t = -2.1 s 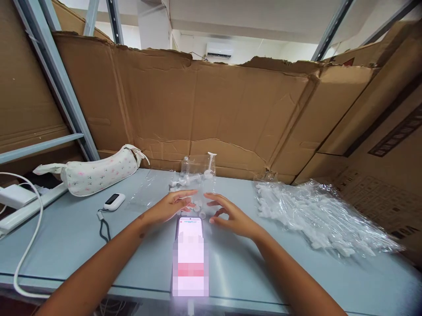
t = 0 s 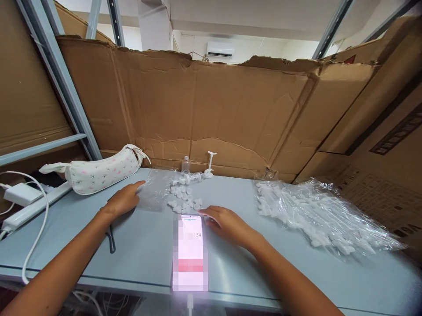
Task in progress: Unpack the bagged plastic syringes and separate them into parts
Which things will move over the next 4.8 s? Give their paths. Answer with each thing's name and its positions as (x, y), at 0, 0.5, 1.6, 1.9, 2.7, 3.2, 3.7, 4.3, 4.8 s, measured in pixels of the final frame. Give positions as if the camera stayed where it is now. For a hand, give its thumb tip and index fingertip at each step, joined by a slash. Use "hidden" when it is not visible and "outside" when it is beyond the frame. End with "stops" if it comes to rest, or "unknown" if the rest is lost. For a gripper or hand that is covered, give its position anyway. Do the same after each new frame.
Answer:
clear syringe barrel: (194, 177) (194, 177) (194, 177) (194, 177) (202, 178) (208, 179) (207, 189) (205, 203) (204, 205)
white syringe plunger with collar: (179, 182) (179, 182) (179, 182) (179, 182) (189, 180) (197, 179) (236, 197) (228, 196) (225, 196)
left hand: (137, 197)/(145, 183) (177, 225)/(184, 224) (179, 220)/(185, 222) (179, 221)/(186, 222) unknown
right hand: (211, 222)/(197, 214) (207, 226)/(200, 221) (206, 224)/(205, 223) (206, 224)/(204, 221) (214, 209)/(210, 209) (216, 203)/(210, 187) (223, 199)/(230, 183) (227, 190)/(217, 190) (227, 193)/(215, 189)

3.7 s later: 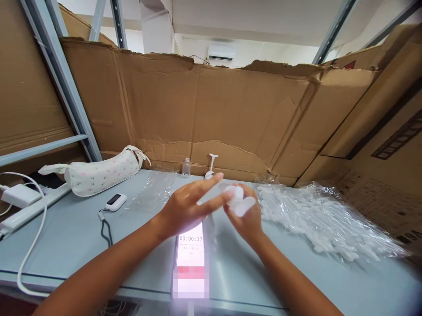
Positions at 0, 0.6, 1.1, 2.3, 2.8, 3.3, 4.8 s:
clear syringe barrel: (209, 192) (207, 206) (206, 208) (187, 181) (188, 185) (198, 192) (199, 203)
white syringe plunger with collar: (240, 202) (232, 201) (231, 202) (223, 167) stops
left hand: (211, 204)/(230, 197) (193, 210)/(190, 206) (196, 210)/(188, 225) (180, 190)/(179, 198) (183, 192)/(178, 202) (190, 201)/(189, 199) (191, 198)/(191, 217)
right hand: (225, 202)/(232, 186) (229, 194)/(219, 194) (229, 197)/(217, 192) (218, 173)/(220, 171) (224, 185)/(228, 187) (210, 187)/(206, 192) (214, 201)/(203, 192)

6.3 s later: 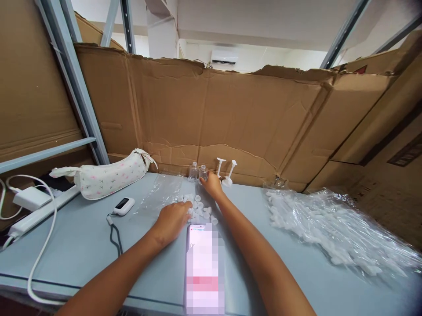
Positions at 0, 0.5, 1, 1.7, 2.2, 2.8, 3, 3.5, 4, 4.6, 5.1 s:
clear plastic bag: hidden hidden (283, 209) (244, 213) (226, 220) (218, 213) (219, 201) (218, 192) (225, 187) stops
clear syringe barrel: hidden hidden hidden hidden hidden hidden (223, 197) (223, 191) (220, 192) (196, 190) (188, 182)
white syringe plunger with collar: hidden hidden hidden hidden hidden hidden (207, 208) (203, 198) (199, 194) (177, 187) (167, 179)
left hand: (188, 215)/(191, 210) (194, 217)/(196, 211) (198, 218)/(198, 218) (194, 203)/(200, 200) (202, 216)/(207, 217) (203, 222)/(212, 201) (199, 211)/(204, 188) (195, 204)/(197, 181) (188, 202)/(196, 182) (168, 185)/(173, 186) (157, 178)/(163, 178)
right hand: (201, 178)/(205, 176) (223, 184)/(228, 186) (286, 197)/(293, 200) (256, 196)/(249, 200) unknown

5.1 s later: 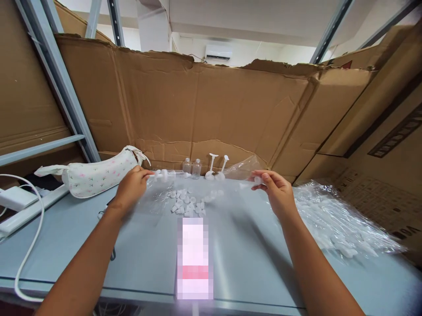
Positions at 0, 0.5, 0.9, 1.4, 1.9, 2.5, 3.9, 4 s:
clear plastic bag: (218, 183) (227, 185) (229, 183) (233, 171) (241, 167) (215, 221) (203, 189) (203, 188)
clear syringe barrel: (179, 178) (200, 181) (202, 183) (199, 180) (196, 180) (200, 181) stops
white syringe plunger with collar: (159, 176) (184, 180) (187, 180) (180, 181) stops
left hand: (148, 175)/(154, 175) (178, 180)/(182, 180) (183, 184)/(185, 178) (167, 188)/(173, 180) (171, 177)/(174, 171) (205, 215)/(206, 184) (193, 199)/(196, 191) (193, 198)/(194, 196)
right hand: (264, 174)/(255, 173) (261, 177)/(259, 171) (269, 176)/(267, 174) (277, 174)/(275, 173) (282, 171)/(282, 167) (222, 195)/(218, 189) (215, 211)/(205, 201) (217, 209)/(206, 202)

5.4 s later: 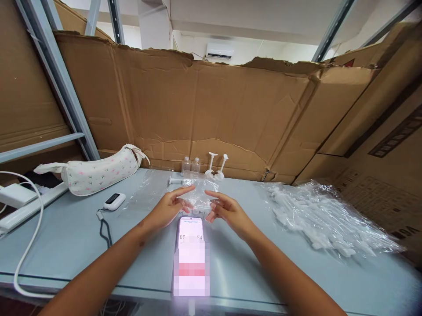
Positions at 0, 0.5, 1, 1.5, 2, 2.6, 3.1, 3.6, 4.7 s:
clear plastic bag: (198, 195) (158, 177) (151, 189) (154, 188) (150, 187) stops
clear syringe barrel: (198, 179) (198, 179) (197, 179) (209, 173) (203, 187) (203, 197) (202, 193) (204, 195) (215, 183)
white syringe plunger with collar: (177, 181) (177, 181) (180, 180) (199, 155) (230, 180) (229, 192) (227, 188) (228, 186) (239, 180)
left hand: (189, 203)/(194, 187) (144, 195)/(143, 171) (130, 202)/(137, 184) (141, 192)/(148, 182) (194, 193)/(193, 188) (189, 198)/(188, 206) (191, 200)/(188, 193) (191, 197)/(188, 213) (181, 195)/(179, 195)
right hand: (211, 204)/(204, 191) (220, 192)/(213, 178) (202, 182)/(198, 173) (204, 175)/(206, 165) (218, 183)/(213, 177) (225, 191)/(219, 178) (227, 186)/(224, 185) (229, 187)/(223, 183) (237, 182)/(235, 176)

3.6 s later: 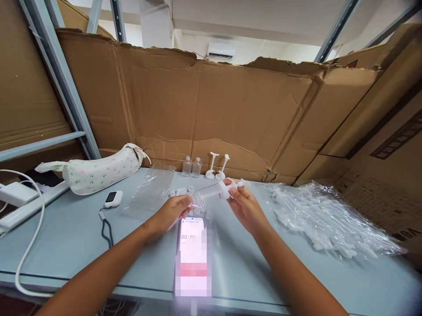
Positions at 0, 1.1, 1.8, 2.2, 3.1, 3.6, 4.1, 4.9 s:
clear syringe barrel: (207, 196) (218, 183) (199, 196) (200, 195) (187, 169) (192, 169) (196, 166) (196, 166)
white syringe plunger with collar: (232, 187) (242, 181) (223, 192) (224, 192) (235, 170) stops
clear bag containing a syringe: hidden hidden hidden hidden hidden hidden (286, 208) (248, 214)
left hand: (193, 197)/(190, 213) (183, 195)/(180, 195) (195, 206)/(196, 190) (195, 201)/(194, 189) (186, 175)/(190, 163) (191, 175)/(189, 163) (196, 176)/(198, 174) (225, 205)/(230, 204)
right hand: (232, 187)/(225, 183) (239, 182)/(237, 176) (222, 193)/(217, 190) (223, 193)/(216, 190) (233, 173)/(233, 173) (239, 177)/(240, 173) (281, 185)/(289, 188) (253, 198)/(250, 197)

